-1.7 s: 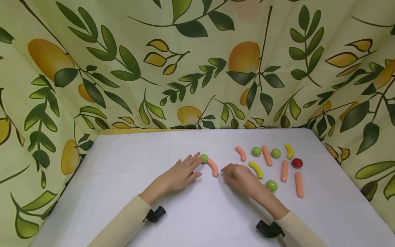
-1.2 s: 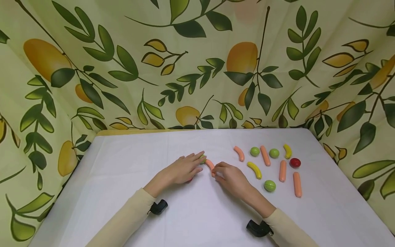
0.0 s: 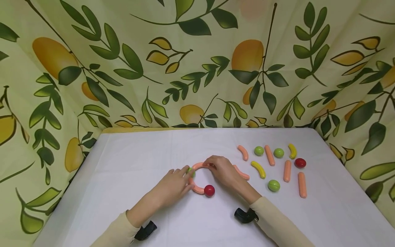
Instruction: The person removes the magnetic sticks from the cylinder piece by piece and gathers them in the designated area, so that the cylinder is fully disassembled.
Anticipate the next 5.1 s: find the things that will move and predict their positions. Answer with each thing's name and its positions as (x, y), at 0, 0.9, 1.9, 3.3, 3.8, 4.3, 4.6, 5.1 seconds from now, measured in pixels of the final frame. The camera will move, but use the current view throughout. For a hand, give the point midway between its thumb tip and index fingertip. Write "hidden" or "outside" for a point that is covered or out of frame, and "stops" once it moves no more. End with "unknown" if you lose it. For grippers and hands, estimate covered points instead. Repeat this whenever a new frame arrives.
red magnetic ball: (209, 191) (210, 190) (211, 190) (218, 182) (240, 173) (276, 167) (295, 164) (311, 153)
left hand: (195, 179) (202, 176) stops
right hand: (207, 169) (211, 179) (209, 194) (218, 183) (242, 172) (280, 166) (300, 163) (314, 153)

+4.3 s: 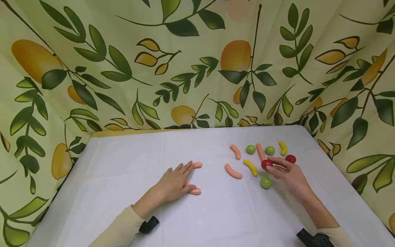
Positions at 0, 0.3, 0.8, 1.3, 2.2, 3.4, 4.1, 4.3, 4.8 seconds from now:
red magnetic ball: (267, 165) (285, 161) (299, 150) stops
right hand: (271, 163) (290, 160) (303, 149) (303, 147) (300, 142) (252, 157) (221, 181) (213, 184) (195, 193)

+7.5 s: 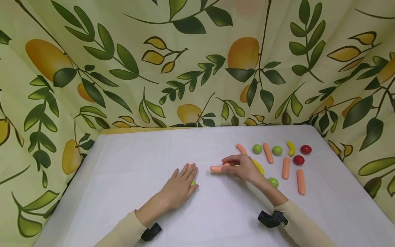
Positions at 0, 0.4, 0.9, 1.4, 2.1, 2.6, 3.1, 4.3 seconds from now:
green magnetic ball: (193, 183) (193, 183) (193, 183) (193, 183) (194, 185) (197, 182) (200, 183) (205, 187)
curved pink magnetic stick: (218, 169) (223, 157) (222, 155) stops
right hand: (225, 166) (230, 154) (229, 153) (230, 153) (221, 161) (205, 181) (200, 186) (205, 189)

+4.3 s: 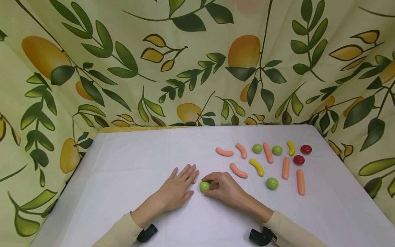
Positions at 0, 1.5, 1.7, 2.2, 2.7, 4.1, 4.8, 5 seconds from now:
green magnetic ball: (204, 187) (237, 172) (246, 169) (273, 162) (294, 162) (312, 164) (315, 170) (315, 170)
curved pink magnetic stick: hidden (193, 176) (192, 176) (192, 176) (189, 171) (199, 165) (212, 163) (214, 164)
left hand: (198, 183) (197, 172) (197, 171) (197, 172) (197, 171) (204, 166) (219, 164) (221, 165)
right hand: (205, 189) (239, 174) (248, 171) (277, 164) (298, 162) (318, 164) (320, 171) (319, 171)

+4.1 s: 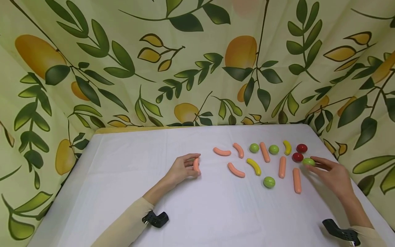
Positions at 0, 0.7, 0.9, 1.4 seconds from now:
curved pink magnetic stick: (196, 165) (210, 162) (211, 163) (217, 166)
left hand: (202, 166) (217, 164) (219, 165) (224, 166)

